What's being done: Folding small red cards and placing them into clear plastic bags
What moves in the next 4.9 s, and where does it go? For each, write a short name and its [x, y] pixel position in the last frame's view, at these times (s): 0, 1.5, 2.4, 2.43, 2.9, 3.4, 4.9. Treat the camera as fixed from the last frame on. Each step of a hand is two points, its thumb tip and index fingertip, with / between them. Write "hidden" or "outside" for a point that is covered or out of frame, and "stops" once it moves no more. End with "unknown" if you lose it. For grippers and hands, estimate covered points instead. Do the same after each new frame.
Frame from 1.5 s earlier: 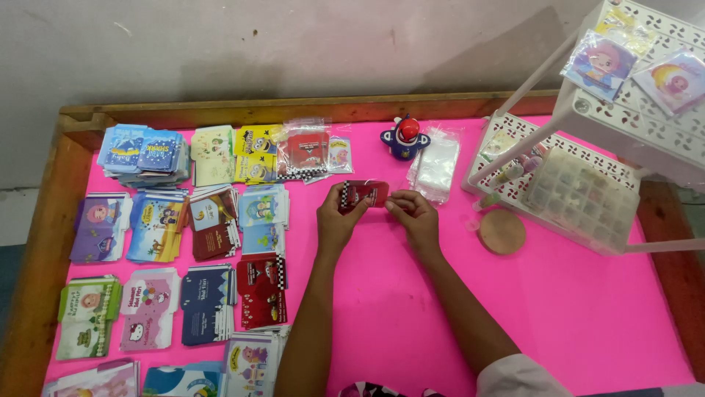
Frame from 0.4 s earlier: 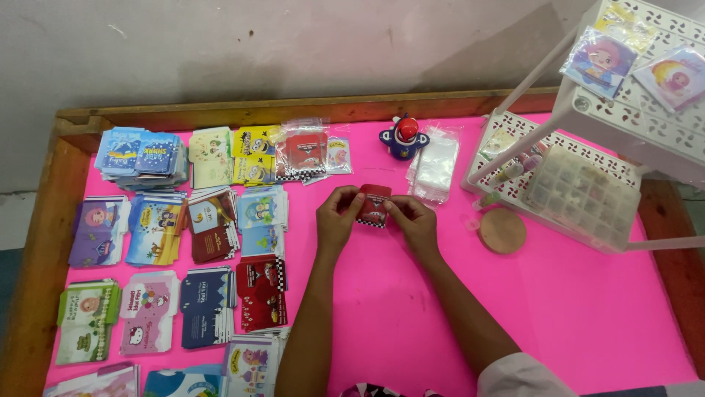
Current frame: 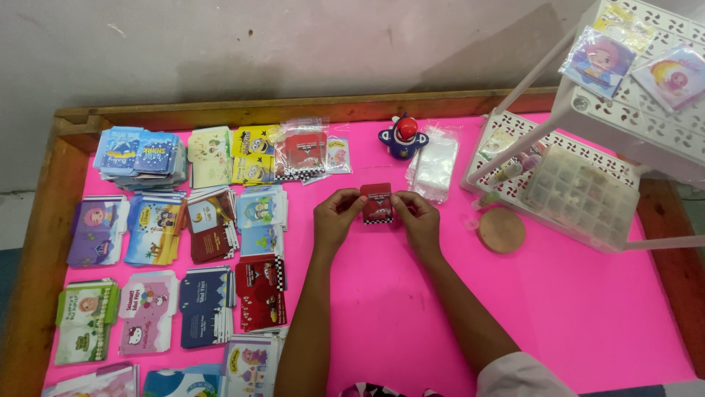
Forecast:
red card in clear plastic bag: [377, 205] [377, 211] [375, 195] [376, 194] [378, 176] [310, 146] [302, 155]
left hand: [366, 198]/[361, 193] [368, 201]/[365, 198] [365, 201]/[362, 201] [367, 202]/[363, 200] [344, 194]/[345, 195] [308, 190]/[322, 201] [365, 230]/[356, 216]
right hand: [392, 198]/[392, 196] [393, 198]/[392, 187] [386, 206]/[388, 204] [388, 205]/[389, 204] [387, 192]/[388, 191] [320, 159]/[329, 153] [350, 246]/[350, 235]

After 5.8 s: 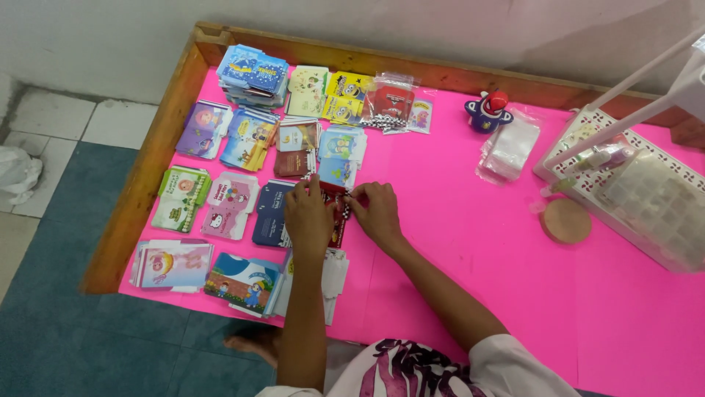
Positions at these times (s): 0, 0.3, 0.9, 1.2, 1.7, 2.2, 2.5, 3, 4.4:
red card with white back: [334, 212] [342, 198] [429, 170] [426, 169] [436, 166] [445, 163] stops
small glue tube: [559, 186] [559, 186] [559, 186] [559, 186] [559, 186] [559, 186] [559, 186] [557, 182] [448, 188]
left hand: [332, 205]/[315, 180] [336, 196]/[319, 169] [419, 151]/[421, 145] [419, 162]/[425, 155] [429, 175]/[439, 161] [443, 174]/[442, 159] [441, 174]/[440, 156] [438, 174]/[437, 157] [429, 179]/[439, 161]
right hand: [346, 201]/[354, 196] [363, 190]/[366, 186] [445, 189]/[439, 184] [453, 187]/[443, 181] [437, 199]/[442, 179] [453, 188]/[454, 181] [486, 171]/[499, 166] [546, 183]/[569, 191] [440, 189]/[445, 181]

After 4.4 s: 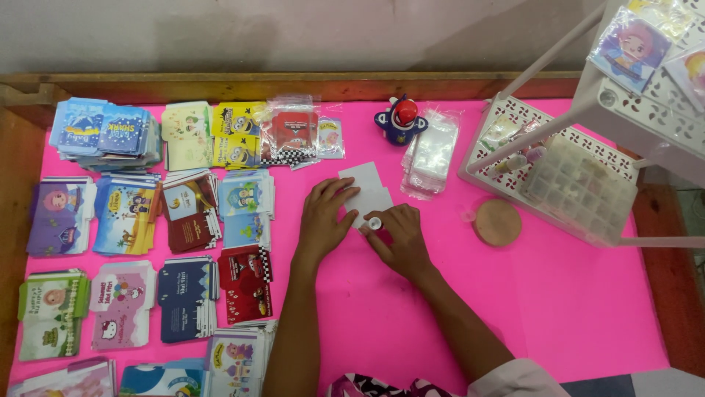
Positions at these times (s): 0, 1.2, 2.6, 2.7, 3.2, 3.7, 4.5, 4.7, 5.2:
small glue tube: [372, 225] [399, 208] [398, 209] [398, 206] [397, 215] [399, 209] [391, 212] stops
left hand: [353, 211]/[358, 189] [353, 212]/[358, 190] [357, 218]/[362, 194] [358, 218]/[362, 194] [357, 218]/[362, 194] [361, 206]/[364, 193] [374, 219]/[374, 207] stops
right hand: [364, 228]/[367, 217] [390, 211]/[396, 207] [389, 211]/[391, 202] [389, 208]/[393, 196] [388, 215]/[391, 211] [408, 203]/[402, 197] [400, 211]/[394, 200] stops

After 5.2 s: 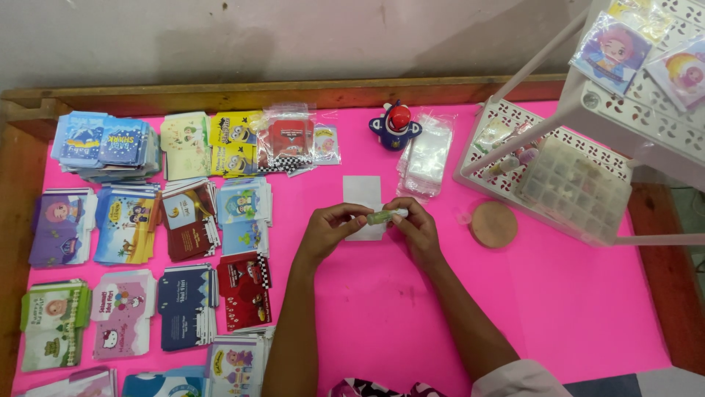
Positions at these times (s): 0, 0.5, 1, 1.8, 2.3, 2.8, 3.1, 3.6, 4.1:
small glue tube: [386, 216] [378, 215] [433, 194] [469, 188] stops
left hand: [368, 221]/[371, 212] [352, 213]/[360, 199] [343, 201]/[356, 200] [349, 200]/[353, 213] [350, 201]/[352, 213] [363, 213]/[356, 223] [362, 216]/[354, 212] [356, 225]/[354, 219] [355, 228]/[354, 218]
right hand: [396, 216]/[389, 206] [386, 222]/[378, 207] [421, 200]/[432, 192] [457, 195]/[478, 189] [457, 190]/[500, 198] [369, 247]/[372, 228] [374, 233]/[375, 228] [374, 228]/[375, 224] [369, 228]/[370, 219]

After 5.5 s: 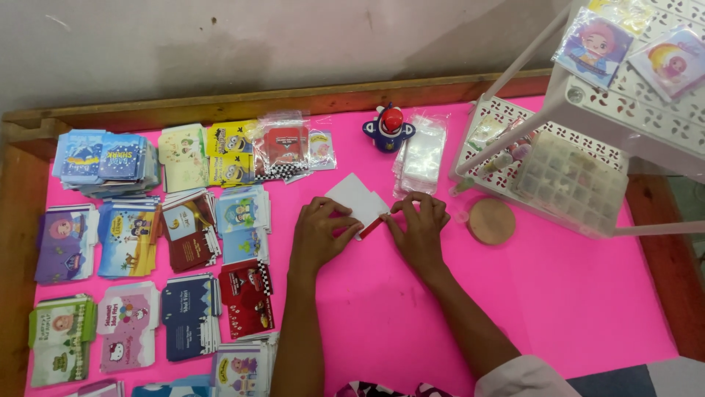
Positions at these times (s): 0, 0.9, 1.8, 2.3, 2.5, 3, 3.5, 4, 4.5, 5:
red card with white back: [358, 205] [361, 223] stops
left hand: [358, 226]/[355, 225] [366, 223]/[369, 211] [365, 223]/[371, 210] [364, 223]/[370, 211] [364, 223]/[369, 211] [365, 222]/[369, 211] [365, 223]/[369, 211] [372, 232]/[372, 210] [360, 215]/[359, 194] [361, 217]/[363, 198]
right hand: [384, 216]/[396, 212] [377, 223]/[373, 209] [375, 229]/[377, 226] [374, 237]/[381, 240] [374, 242]/[382, 244] [377, 228]/[377, 224] [373, 233]/[375, 232] [381, 225]/[388, 231] [379, 223]/[383, 205] [378, 224]/[381, 209]

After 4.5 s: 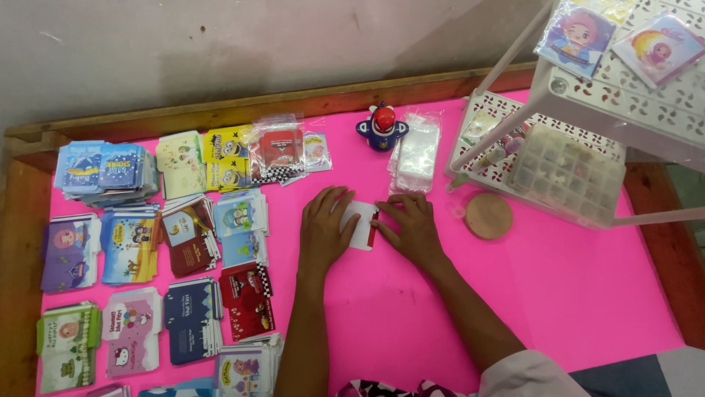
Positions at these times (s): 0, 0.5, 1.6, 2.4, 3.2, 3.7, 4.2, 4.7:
red card with white back: [356, 224] [358, 227] [364, 230] [363, 230] [353, 200] stops
left hand: [356, 215]/[354, 194] [357, 217]/[358, 198] [364, 218]/[365, 214] [356, 213]/[356, 212] [361, 219]/[359, 204] [363, 228]/[359, 195] stops
right hand: [376, 222]/[379, 204] [375, 223]/[377, 208] [377, 224]/[374, 213] [377, 223]/[379, 214] [372, 229]/[374, 226] [377, 220]/[376, 215] [376, 217]/[376, 213] [378, 212]/[375, 206]

